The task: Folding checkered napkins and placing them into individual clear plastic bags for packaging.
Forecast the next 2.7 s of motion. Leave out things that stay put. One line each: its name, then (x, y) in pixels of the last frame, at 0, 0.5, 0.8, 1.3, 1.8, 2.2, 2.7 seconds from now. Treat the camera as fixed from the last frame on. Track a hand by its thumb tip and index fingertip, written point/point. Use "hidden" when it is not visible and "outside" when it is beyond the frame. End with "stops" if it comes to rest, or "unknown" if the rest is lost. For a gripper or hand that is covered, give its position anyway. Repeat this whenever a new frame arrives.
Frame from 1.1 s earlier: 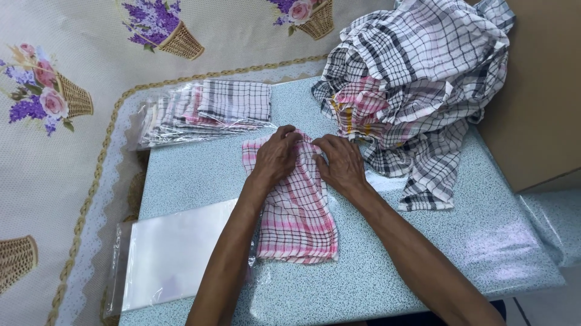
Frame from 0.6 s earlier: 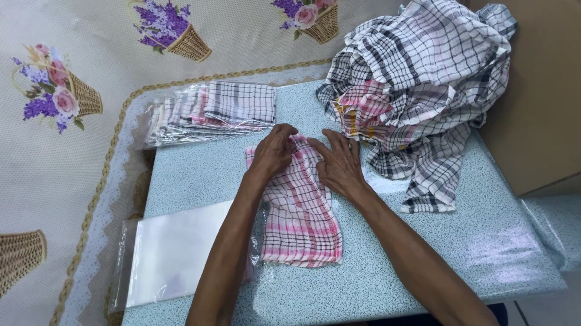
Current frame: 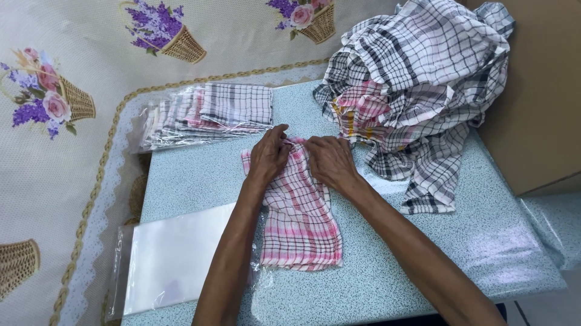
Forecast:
left hand: (287, 149)/(287, 127) (287, 145)/(290, 140) (286, 144)/(286, 135) (277, 145)/(275, 125) (279, 145)/(279, 125) (287, 136)/(293, 131) (269, 146)/(277, 134)
right hand: (314, 156)/(302, 148) (307, 141)/(299, 130) (308, 140)/(300, 126) (306, 137)/(302, 138) (305, 139)/(303, 142) (298, 140)/(296, 141) (302, 132)/(308, 145)

